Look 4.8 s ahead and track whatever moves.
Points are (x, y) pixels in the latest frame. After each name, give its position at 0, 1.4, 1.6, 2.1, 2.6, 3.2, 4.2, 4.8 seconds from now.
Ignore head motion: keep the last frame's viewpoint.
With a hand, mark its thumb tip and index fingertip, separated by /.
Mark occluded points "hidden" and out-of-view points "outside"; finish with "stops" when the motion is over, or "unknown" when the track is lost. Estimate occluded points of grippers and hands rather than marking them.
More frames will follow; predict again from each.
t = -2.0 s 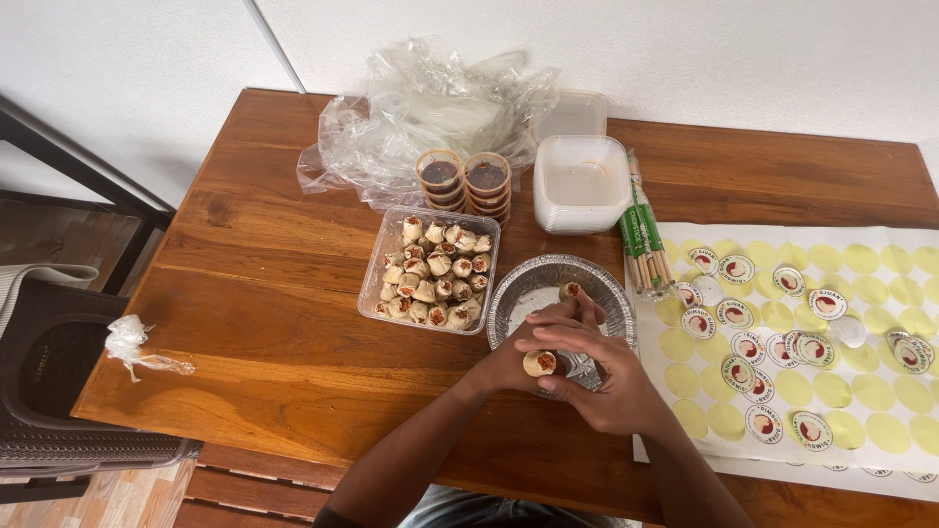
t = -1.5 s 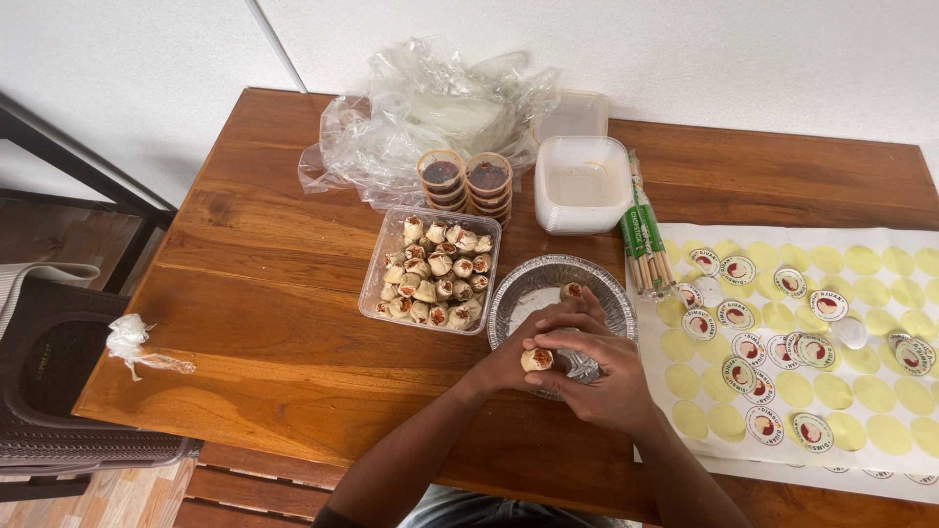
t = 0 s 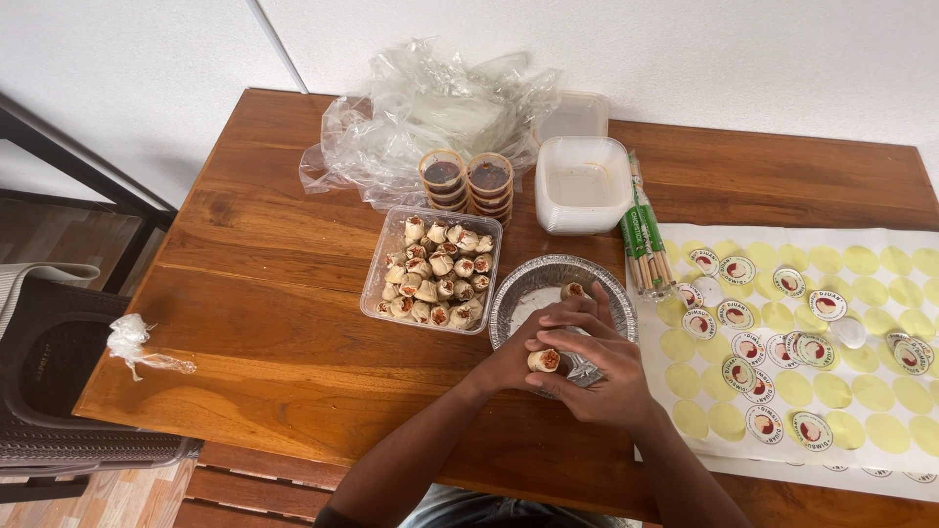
pale dumpling with orange topping: (544, 361) (548, 336) (546, 340) (547, 345) (544, 348) (545, 352) (586, 313) (609, 284)
right hand: (524, 379)/(535, 335) (534, 359)/(543, 301) (542, 356)/(543, 310) (542, 363)/(544, 313) (536, 366)/(539, 319) (534, 377)/(541, 316) (579, 323)/(591, 287) (620, 280)/(615, 267)

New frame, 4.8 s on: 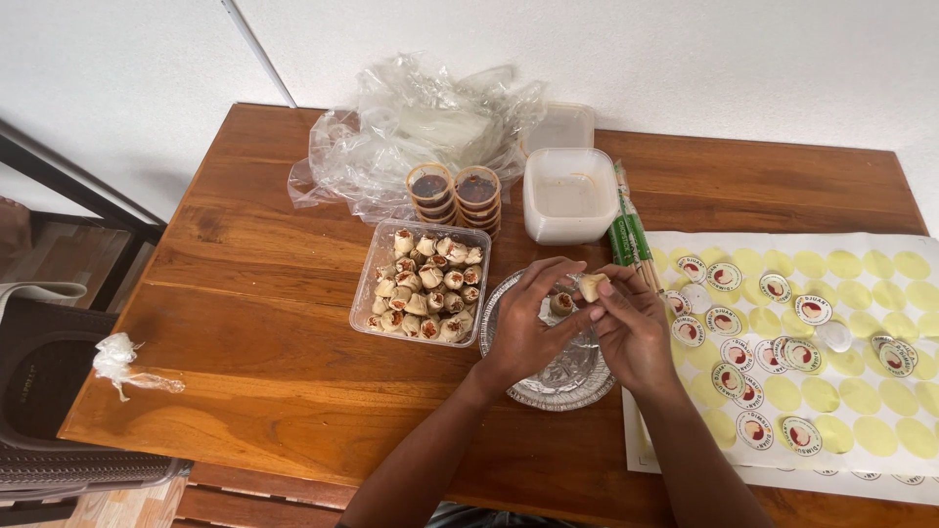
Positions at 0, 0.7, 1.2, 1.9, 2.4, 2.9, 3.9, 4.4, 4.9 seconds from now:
pale dumpling with orange topping: (594, 287) (586, 284) (583, 288) (581, 287) (581, 287) (576, 291) stops
left hand: (598, 307)/(582, 265) (589, 294)/(584, 263) (581, 288)/(581, 267) (579, 288)/(580, 266) (574, 282)/(579, 266) (564, 274)/(578, 273) stops
right hand: (605, 284)/(600, 271) (591, 301)/(596, 265) (576, 303)/(591, 272) (580, 297)/(589, 276) (578, 298)/(587, 277) (577, 300)/(585, 278) (584, 307)/(590, 287) stops

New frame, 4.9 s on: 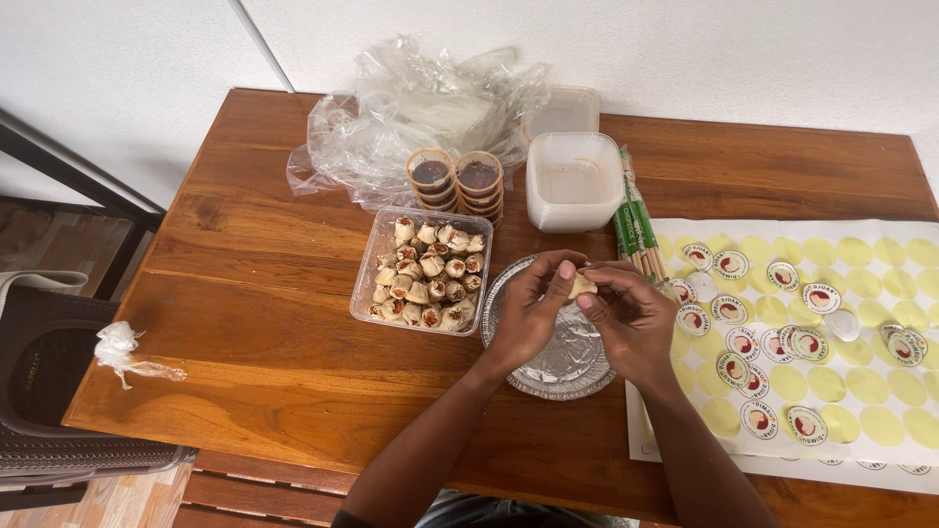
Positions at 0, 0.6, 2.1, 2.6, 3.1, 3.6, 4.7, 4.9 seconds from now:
pale dumpling with orange topping: (581, 286) (598, 268) (618, 260) (613, 263) (608, 265) stops
left hand: (567, 264)/(583, 255) (585, 287)/(589, 259) (608, 335)/(589, 242) (612, 343)/(592, 242) (607, 338)/(584, 237) (607, 337)/(583, 236) (595, 328)/(571, 233) (593, 328)/(573, 235)
right hand: (583, 296)/(591, 275) (596, 277)/(610, 259) (623, 269)/(629, 249) (619, 271)/(627, 251) (614, 271)/(623, 252) (610, 272)/(620, 252) (606, 278)/(611, 259) (611, 275)/(612, 257)

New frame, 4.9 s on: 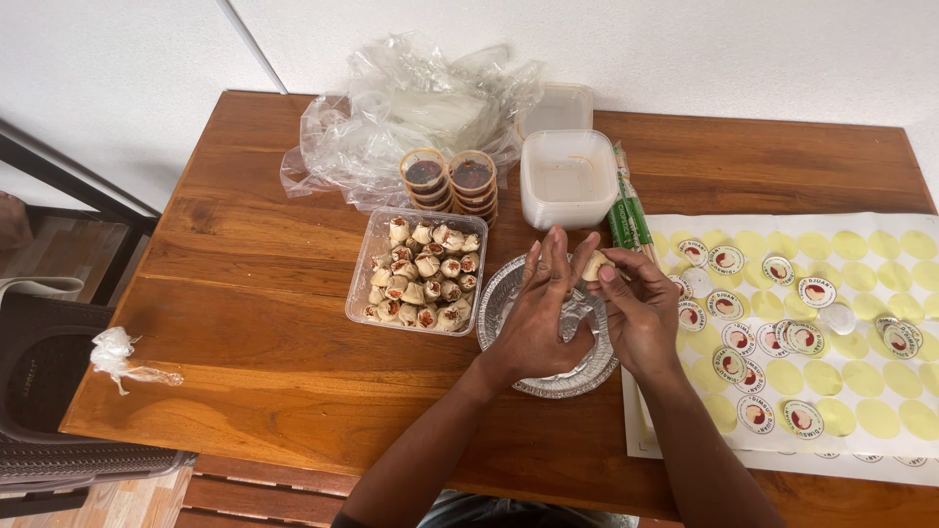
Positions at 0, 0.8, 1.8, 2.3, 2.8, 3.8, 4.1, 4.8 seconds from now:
pale dumpling with orange topping: (597, 265) (604, 262) (606, 263) (603, 263) (604, 262) (576, 269) stops
left hand: (587, 326)/(565, 233) (586, 333)/(570, 237) (588, 335)/(580, 241) (589, 335)/(573, 235) (588, 329)/(571, 232) (573, 271)/(574, 251) stops
right hand: (605, 272)/(606, 254) (617, 268)/(615, 248) (612, 269)/(613, 251) (614, 267)/(612, 249) (617, 267)/(614, 250) (579, 285)/(586, 259) (576, 284)/(589, 247) (572, 283)/(583, 256)

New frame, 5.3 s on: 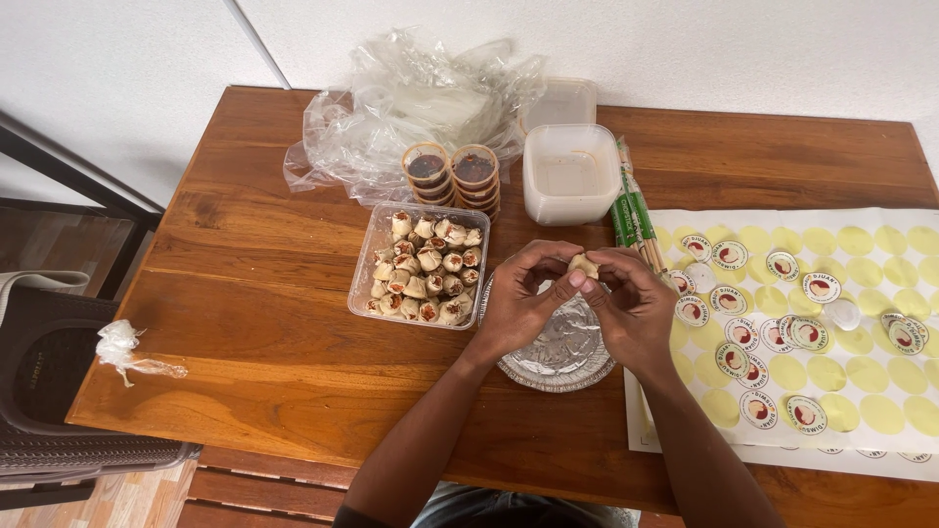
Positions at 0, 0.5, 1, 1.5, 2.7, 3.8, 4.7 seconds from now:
pale dumpling with orange topping: (582, 268) (585, 269) (580, 274) (579, 279) (612, 256) (591, 273) (573, 272)
left hand: (583, 272)/(580, 248) (576, 266)/(581, 252) (571, 261)/(582, 252) (571, 261)/(581, 251) (593, 286)/(602, 268) (598, 291)/(590, 258) (567, 270)/(571, 249)
right hand: (578, 278)/(589, 254) (579, 281)/(590, 252) (583, 288)/(588, 264) (579, 291)/(584, 266) (620, 261)/(623, 245) (593, 271)/(591, 257) (580, 286)/(585, 261)

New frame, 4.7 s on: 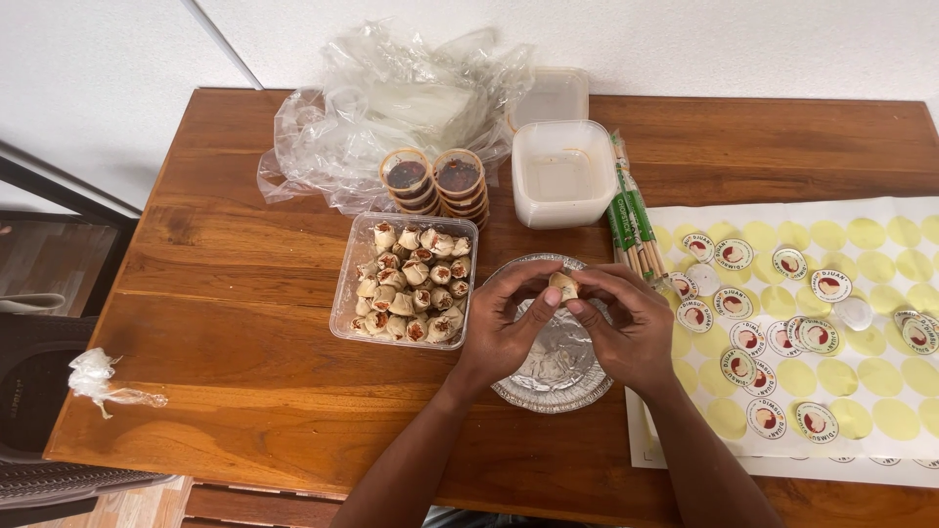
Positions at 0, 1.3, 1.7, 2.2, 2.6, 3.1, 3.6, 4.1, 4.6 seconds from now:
left hand: (557, 287)/(560, 263) (562, 288)/(562, 266) (559, 286)/(557, 263) (564, 291)/(560, 264) (564, 288)/(562, 262) (567, 284)/(566, 256) (565, 290)/(565, 262) (565, 288)/(565, 263) (571, 311)/(561, 267)

